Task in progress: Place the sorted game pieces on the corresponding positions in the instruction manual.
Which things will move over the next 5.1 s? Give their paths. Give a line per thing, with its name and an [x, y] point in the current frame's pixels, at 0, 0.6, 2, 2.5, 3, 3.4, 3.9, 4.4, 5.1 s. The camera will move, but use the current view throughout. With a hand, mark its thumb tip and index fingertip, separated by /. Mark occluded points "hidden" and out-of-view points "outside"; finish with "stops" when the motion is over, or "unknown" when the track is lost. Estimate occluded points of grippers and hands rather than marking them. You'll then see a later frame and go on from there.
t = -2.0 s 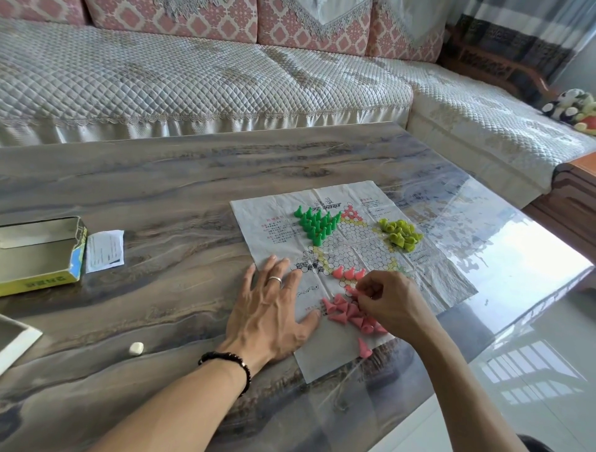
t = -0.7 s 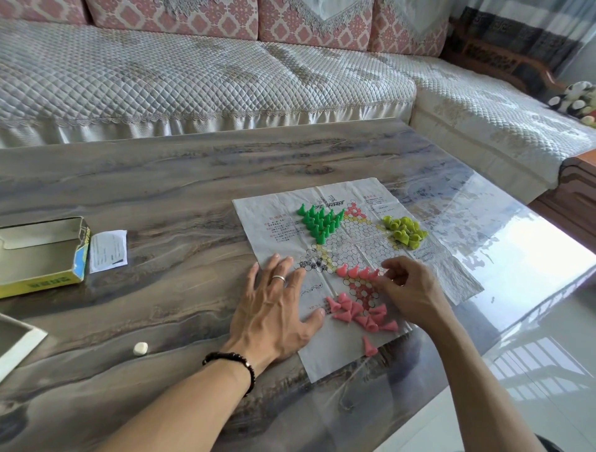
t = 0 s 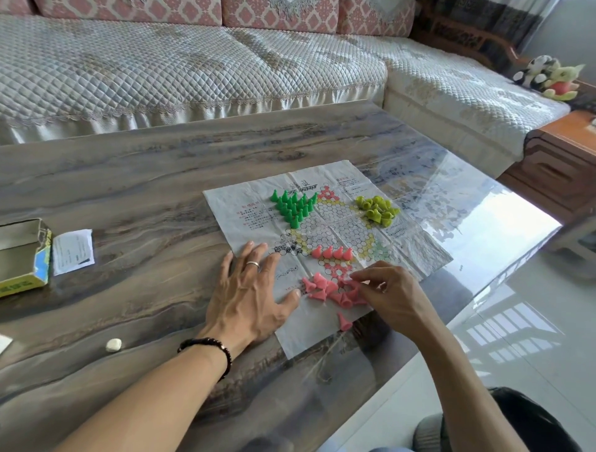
pink cone game piece: [355, 284] [357, 282] [359, 255] stops
pink cone game piece: [368, 301] [368, 301] [368, 301] [367, 300] [342, 265] [327, 263] [321, 263] stops
pink cone game piece: hidden hidden hidden hidden hidden hidden hidden [353, 296] [348, 269]
right hand: [352, 283]/[347, 276] [354, 280]/[354, 277] [370, 254]/[371, 248] [371, 300]/[360, 294] [344, 256]/[340, 257] [329, 257]/[325, 254] [322, 258]/[319, 256] [361, 288]/[345, 282] [355, 261]/[349, 260]

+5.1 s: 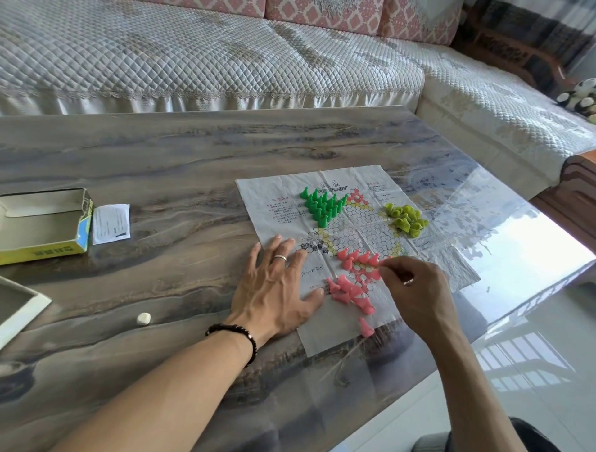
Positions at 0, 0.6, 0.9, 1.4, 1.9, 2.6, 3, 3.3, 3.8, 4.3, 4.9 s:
pink cone game piece: [374, 275] [358, 267] stops
pink cone game piece: hidden hidden [360, 286] [377, 278] [383, 273] [376, 278] [379, 280] [380, 279] [376, 280] [371, 269] [370, 269]
right hand: [382, 268]/[377, 267] [364, 259]/[358, 259] [361, 281]/[360, 284] [375, 279]/[377, 286] [388, 276]/[384, 278] [376, 274]/[376, 265] [377, 279]/[377, 273] [383, 276]/[379, 273] [381, 276]/[379, 278] [373, 265]/[374, 260] [348, 277]/[343, 269]

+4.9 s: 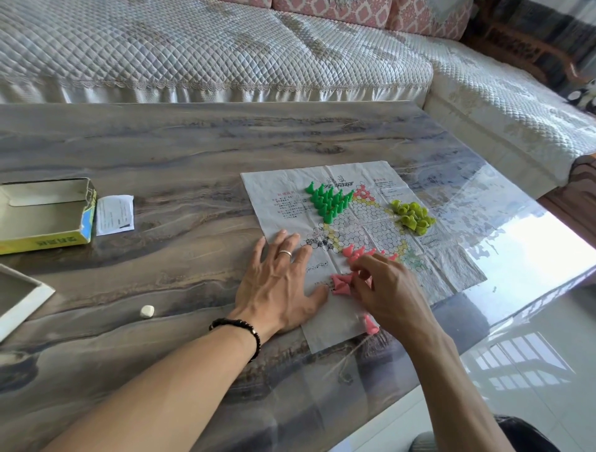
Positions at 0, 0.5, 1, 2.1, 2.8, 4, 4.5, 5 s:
pink cone game piece: [356, 272] [382, 282] [392, 286] [387, 268] stops
pink cone game piece: [375, 306] [375, 306] [375, 306] [375, 306] [386, 297] [357, 273] stops
pink cone game piece: [365, 299] [365, 299] [365, 299] [365, 299] [365, 299] [365, 299] [365, 297] [379, 278]
right hand: [353, 274]/[348, 266] [377, 282]/[389, 270] [389, 286]/[392, 276] [396, 271]/[395, 274] [381, 296]/[378, 292] [357, 270]/[358, 271] [364, 297]/[358, 288] [379, 278]/[383, 281]

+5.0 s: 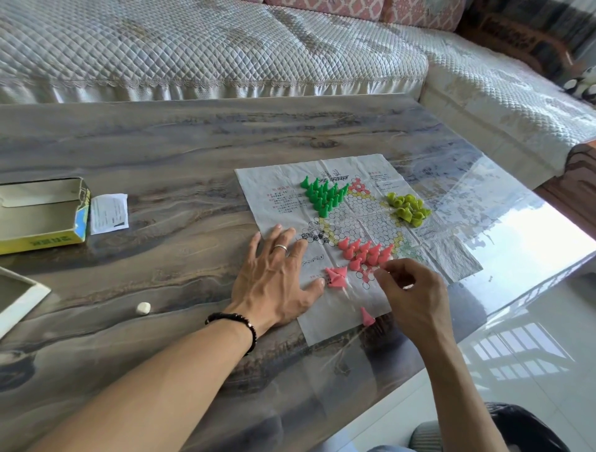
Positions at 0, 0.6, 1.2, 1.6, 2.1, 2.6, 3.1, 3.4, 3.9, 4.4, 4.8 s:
pink cone game piece: [367, 318] [367, 318] [367, 318] [363, 314] [373, 311] [382, 298] [380, 283] [376, 274] [377, 268] hidden hidden
pink cone game piece: [340, 272] [340, 272] [340, 272] [340, 272] [340, 272] [340, 272] [340, 272] [340, 272] [340, 272] [342, 273] [353, 280]
right hand: [375, 270]/[378, 273] [370, 273]/[371, 270] [370, 279]/[370, 286] [359, 313]/[361, 308] [376, 306]/[369, 295] [382, 304]/[375, 300] [381, 277]/[382, 278] [375, 267]/[379, 266] [375, 264]/[380, 263] [343, 266]/[338, 256] [357, 277]/[351, 281]

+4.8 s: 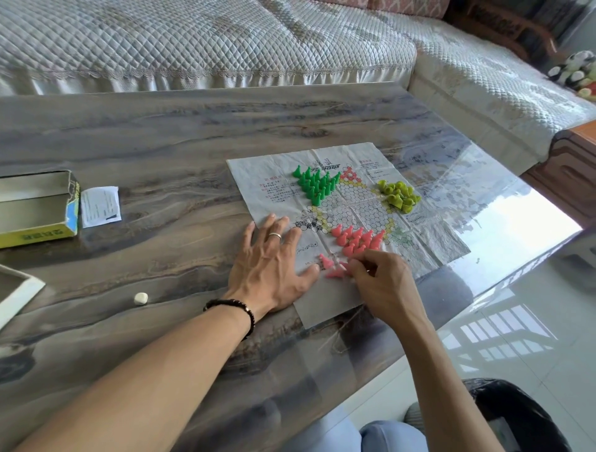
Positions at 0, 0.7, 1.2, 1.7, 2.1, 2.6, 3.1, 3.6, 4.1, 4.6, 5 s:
pink cone game piece: [346, 266] [357, 272] [355, 261] stops
pink cone game piece: [335, 274] [335, 274] [335, 274] [335, 274] [346, 277] [372, 272] [365, 263] stops
pink cone game piece: [326, 262] [326, 262] [326, 262] [326, 262] [326, 262] [326, 262] [326, 262] [326, 262] [334, 265] [369, 274] [363, 272]
right hand: [351, 262]/[344, 266] [357, 271]/[358, 273] [352, 258]/[355, 258] [343, 276]/[340, 267] [343, 275]/[346, 273] [373, 268]/[373, 267] [365, 260]/[368, 260] [357, 263]/[361, 262] [334, 263]/[334, 266] [366, 274]/[363, 270] [361, 268]/[368, 267]

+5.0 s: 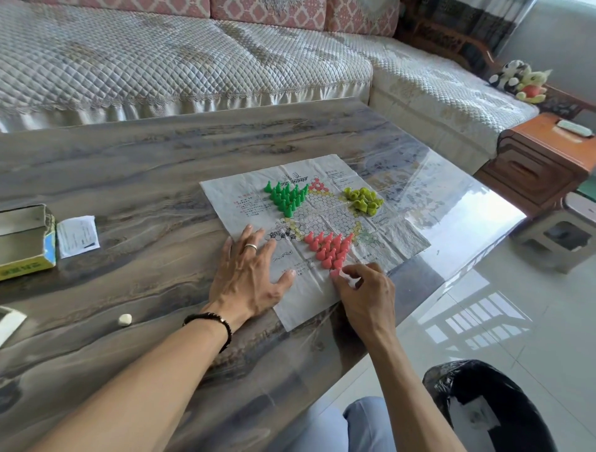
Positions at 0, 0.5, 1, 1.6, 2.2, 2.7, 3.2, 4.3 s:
yellow-green cone game piece: hidden hidden hidden [361, 207] [364, 205] [350, 201] [337, 197] [337, 196]
left hand: [292, 270]/[274, 234] [298, 267]/[281, 233] [312, 257]/[293, 228] [315, 259]/[293, 229] stops
right hand: [334, 269]/[340, 268] [337, 272]/[339, 270] [369, 244]/[364, 245] [370, 209]/[363, 209] [373, 214]/[372, 216] [345, 186]/[341, 186] [338, 195]/[338, 196] [368, 210]/[364, 210]

